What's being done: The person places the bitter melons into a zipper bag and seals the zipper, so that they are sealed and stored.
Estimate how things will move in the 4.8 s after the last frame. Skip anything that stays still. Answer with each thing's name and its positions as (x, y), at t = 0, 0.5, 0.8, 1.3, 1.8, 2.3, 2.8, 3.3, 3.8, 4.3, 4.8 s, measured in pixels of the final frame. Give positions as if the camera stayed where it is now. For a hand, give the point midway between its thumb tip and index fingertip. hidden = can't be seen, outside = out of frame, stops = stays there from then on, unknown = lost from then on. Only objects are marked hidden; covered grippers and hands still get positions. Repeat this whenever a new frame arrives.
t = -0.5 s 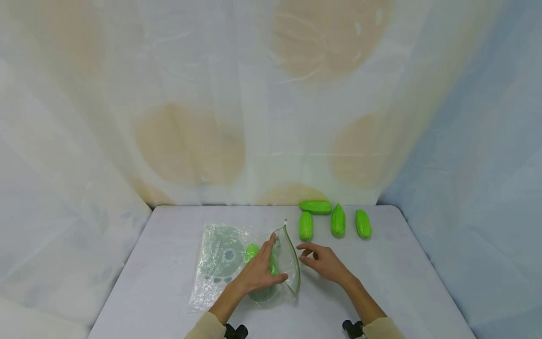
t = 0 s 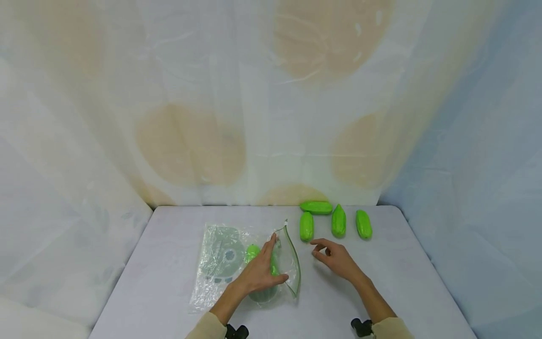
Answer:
right hand: (313, 248) (329, 240) (337, 236) (346, 230) (355, 223) (363, 222) stops

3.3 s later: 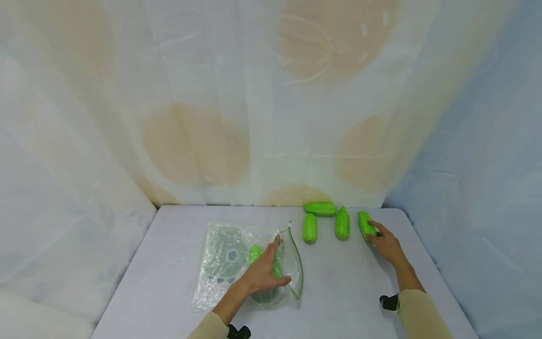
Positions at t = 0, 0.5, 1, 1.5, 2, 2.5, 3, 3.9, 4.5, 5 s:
green bitter melon: (367, 226) (366, 226) (366, 226) (365, 224) (366, 226) (366, 229) (361, 227) (347, 227) (336, 231) (328, 238)
right hand: (369, 227) (368, 228) (367, 227) (367, 226) (368, 227) (368, 230) (362, 229) (349, 233) (338, 238) (331, 244)

